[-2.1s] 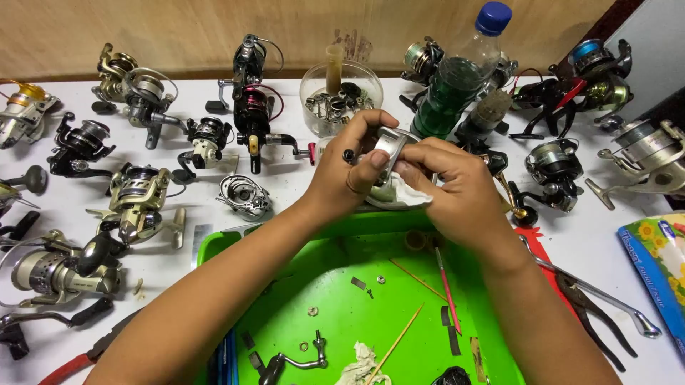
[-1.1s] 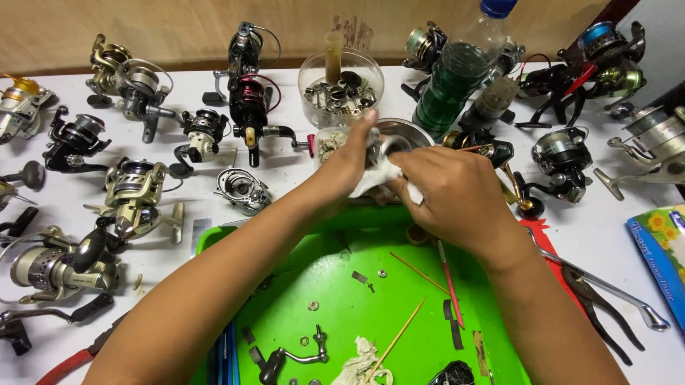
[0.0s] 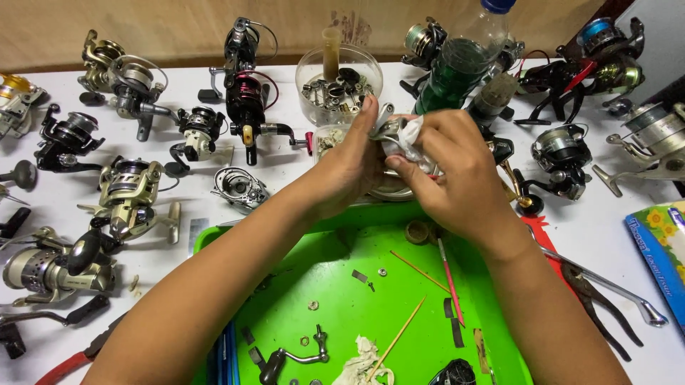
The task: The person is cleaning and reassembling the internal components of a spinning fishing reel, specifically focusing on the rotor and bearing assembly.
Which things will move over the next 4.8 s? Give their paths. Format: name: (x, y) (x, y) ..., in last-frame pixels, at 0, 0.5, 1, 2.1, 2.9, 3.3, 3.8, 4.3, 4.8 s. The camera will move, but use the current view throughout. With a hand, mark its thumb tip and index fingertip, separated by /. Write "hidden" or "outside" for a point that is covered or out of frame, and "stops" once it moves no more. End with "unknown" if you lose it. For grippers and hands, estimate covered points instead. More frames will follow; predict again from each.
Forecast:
silver reel rotor with bail wire: (390, 134) (391, 123) (390, 140) (397, 135) (393, 141) (387, 129) (425, 115) (425, 124) (360, 128)
crumpled white tissue: (415, 142) (421, 131) (425, 133) (429, 136) (411, 176) (428, 146) (469, 117) (463, 121) (408, 155)
left hand: (370, 100)/(427, 127) (399, 130)/(408, 147) (384, 118)/(399, 154) (387, 119)/(381, 163) (386, 114)/(366, 155) (377, 100)/(375, 151) (377, 118)/(407, 113) (372, 105)/(386, 95) (336, 88)/(364, 92)
right hand: (392, 158)/(411, 145) (393, 158)/(404, 139) (424, 146)/(421, 144) (409, 142)/(412, 150) (418, 182)/(408, 156) (406, 166)/(408, 152) (441, 120)/(439, 119) (455, 115)/(435, 115) (400, 162)/(391, 162)

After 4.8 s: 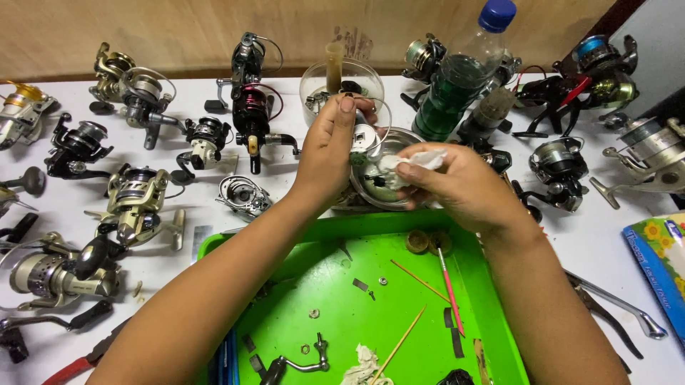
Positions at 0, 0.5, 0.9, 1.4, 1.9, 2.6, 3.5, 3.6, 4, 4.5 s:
silver reel rotor with bail wire: (363, 139) (391, 170) (397, 167) (372, 145) (383, 144) (373, 142) (374, 135) (379, 135) (374, 127) (371, 123)
crumpled white tissue: (409, 166) (431, 144) (428, 150) (409, 162) (413, 154) (403, 169) (421, 150) (424, 148) (419, 156) (489, 133)
left hand: (340, 101)/(367, 105) (400, 151)/(402, 148) (403, 155)/(404, 147) (372, 119)/(374, 112) (388, 137)/(389, 128) (377, 119)/(372, 107) (389, 135)/(368, 79) (397, 144)/(379, 90) (388, 129)/(390, 107) (388, 130)/(379, 102)
right hand: (401, 172)/(393, 172) (421, 147)/(416, 131) (422, 154)/(415, 150) (406, 160)/(399, 162) (412, 152)/(403, 147) (394, 173)/(387, 169) (422, 142)/(415, 138) (426, 139)/(417, 134) (404, 155)/(398, 153) (510, 110)/(484, 123)

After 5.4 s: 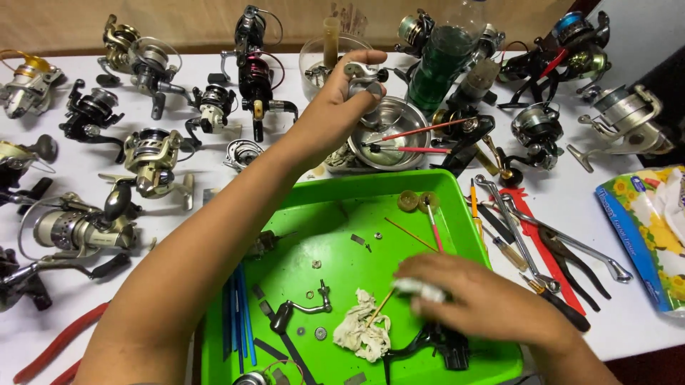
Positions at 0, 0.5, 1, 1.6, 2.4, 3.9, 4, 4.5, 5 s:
silver reel rotor with bail wire: (365, 88) (383, 137) (364, 151) (368, 165) (372, 155) (336, 148) (335, 146) (343, 155) (344, 207)
crumpled white tissue: (422, 290) (414, 306) stops
left hand: (378, 93)/(384, 60) (395, 148)/(400, 99) (383, 157)/(390, 134) (381, 178)/(376, 165) (378, 172)/(384, 133) (354, 148)/(366, 122) (355, 148)/(363, 126) (360, 164)/(367, 141) (349, 221)/(361, 213)
right hand: (412, 307)/(393, 284) (426, 142)/(420, 116) (402, 150)/(395, 142) (391, 170)/(383, 157) (390, 155)/(381, 137) (353, 337)/(354, 330) (357, 346)/(360, 339) (404, 235)/(398, 225) (393, 216)/(393, 209)

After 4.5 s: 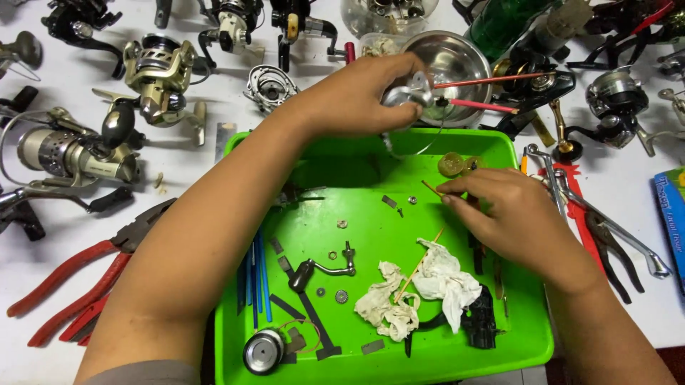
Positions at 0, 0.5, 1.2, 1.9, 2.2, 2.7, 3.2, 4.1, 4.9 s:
silver reel rotor with bail wire: (407, 99) (397, 166) (382, 181) (387, 173) stops
small silver bearing: (412, 200) (412, 200) (412, 201) (426, 187) (429, 185) (443, 172) (446, 168) (440, 162) (425, 150)
left hand: (414, 114)/(425, 86) (392, 181)/(404, 173) (370, 186)/(390, 175) (390, 194)/(406, 163) (394, 186)/(410, 165) (441, 179)/(474, 149) (440, 171)/(470, 153) (435, 168)/(452, 161) (420, 153)/(436, 152)
right hand: (448, 204)/(442, 191) (440, 181)/(441, 173) (414, 209)/(413, 196) (428, 191)/(431, 183) (432, 188)/(434, 181) (445, 176)/(450, 164) (445, 176)/(452, 163) (461, 166)/(466, 168) (443, 258)/(440, 262)

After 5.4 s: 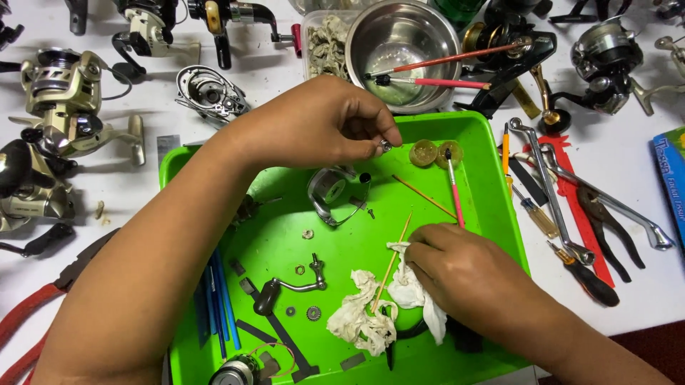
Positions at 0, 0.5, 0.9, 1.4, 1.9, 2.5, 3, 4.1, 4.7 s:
crumpled white tissue: (414, 289) (407, 250) (390, 220) (387, 216) (384, 216) (386, 215) (395, 227) stops
right hand: (413, 263)/(413, 260) (412, 232)/(400, 221) (407, 195)/(398, 185) (412, 184)/(398, 180) (411, 192)/(399, 185) (416, 194)/(401, 189) (417, 191)/(393, 196) (413, 177)/(393, 179) (410, 205)/(395, 194)

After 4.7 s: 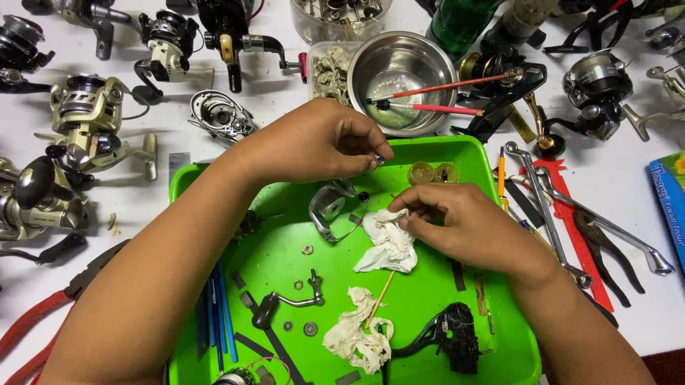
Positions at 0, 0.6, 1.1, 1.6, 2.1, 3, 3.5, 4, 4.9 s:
crumpled white tissue: (389, 242) (395, 270) (396, 264) (398, 257) (402, 252) (409, 303) stops
left hand: (374, 164)/(389, 157) (374, 163)/(391, 158) (374, 164)/(390, 160) (372, 163)/(390, 158) (374, 164)/(391, 159) (376, 172)/(393, 165) (375, 170)/(389, 165) (372, 176)/(391, 176) (378, 177)/(395, 171)
right hand: (406, 223)/(393, 212) (410, 269)/(401, 257) (411, 239)/(406, 237) (423, 240)/(422, 241) (421, 252)/(413, 259) (408, 225)/(399, 221) (398, 210)/(389, 202) (395, 182)/(382, 164) (412, 184)/(400, 172)

